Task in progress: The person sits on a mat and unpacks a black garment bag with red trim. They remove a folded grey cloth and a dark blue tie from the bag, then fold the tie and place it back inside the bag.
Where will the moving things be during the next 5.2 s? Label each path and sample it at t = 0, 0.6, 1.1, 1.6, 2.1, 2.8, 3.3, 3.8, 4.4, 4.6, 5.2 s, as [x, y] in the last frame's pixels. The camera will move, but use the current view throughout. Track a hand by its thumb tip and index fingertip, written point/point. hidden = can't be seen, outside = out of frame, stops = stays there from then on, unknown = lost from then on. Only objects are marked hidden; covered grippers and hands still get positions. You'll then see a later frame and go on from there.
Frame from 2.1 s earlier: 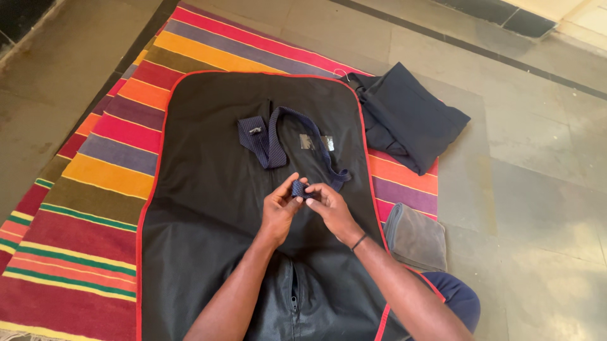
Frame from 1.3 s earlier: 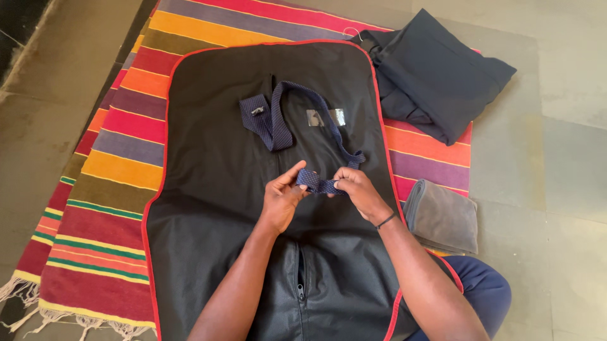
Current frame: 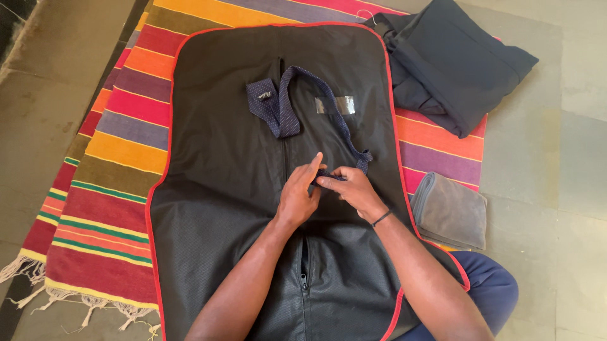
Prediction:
left hand: [317, 186]/[320, 154] [320, 176]/[318, 155] [310, 166]/[310, 152] [304, 163]/[300, 147] [281, 161]/[277, 146] [320, 183]/[326, 181] [316, 179]/[327, 180] [310, 172]/[326, 164] [321, 177]/[325, 158] [319, 178]/[333, 172] [319, 170]/[328, 171]
right hand: [322, 178]/[325, 183] [336, 169]/[322, 169] [329, 168]/[321, 166] [331, 170]/[323, 154] [350, 191]/[340, 176] [331, 179]/[329, 152] [330, 174]/[330, 170] [323, 178]/[320, 161] [325, 177]/[324, 155] [323, 178]/[321, 153] [330, 168]/[329, 162]

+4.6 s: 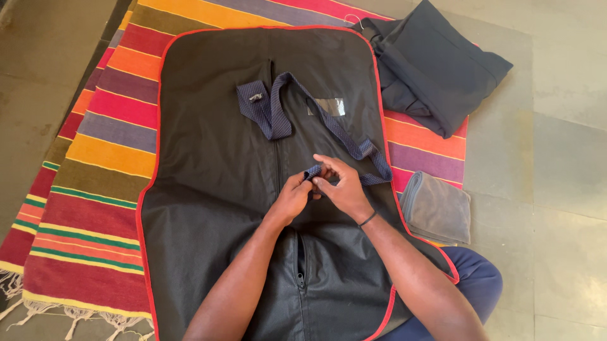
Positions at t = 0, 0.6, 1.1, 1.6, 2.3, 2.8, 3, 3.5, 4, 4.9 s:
left hand: [311, 180]/[324, 174] [311, 173]/[319, 174] [302, 170]/[314, 163] [306, 177]/[308, 153] [304, 172]/[316, 164] [302, 170]/[305, 154] [300, 170]/[304, 155] [302, 168]/[304, 154] [311, 169]/[315, 157] [315, 174]/[309, 153]
right hand: [316, 181]/[314, 156] [322, 170]/[322, 164] [321, 173]/[314, 170] [316, 178]/[315, 163] [323, 177]/[317, 170] [314, 178]/[308, 167] [310, 183]/[307, 182] [321, 177]/[308, 183] [321, 171]/[311, 183] [321, 177]/[318, 185]

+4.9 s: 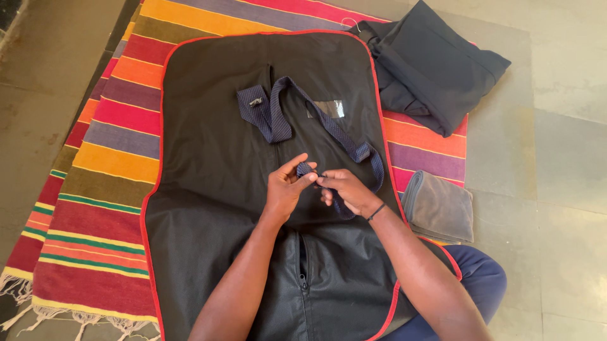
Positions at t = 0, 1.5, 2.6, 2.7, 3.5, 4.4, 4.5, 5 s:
left hand: [314, 175]/[308, 155] [306, 174]/[310, 161] [322, 183]/[319, 168] [325, 189]/[321, 169] [323, 186]/[321, 163] [328, 189]/[323, 166] [327, 188]/[321, 168] [318, 193]/[316, 172]
right hand: [320, 178]/[318, 186] [322, 180]/[319, 189] [327, 179]/[327, 187] [330, 175]/[329, 184] [325, 176]/[324, 184] [330, 170]/[320, 178] [327, 171]/[322, 181] [315, 183]/[318, 185]

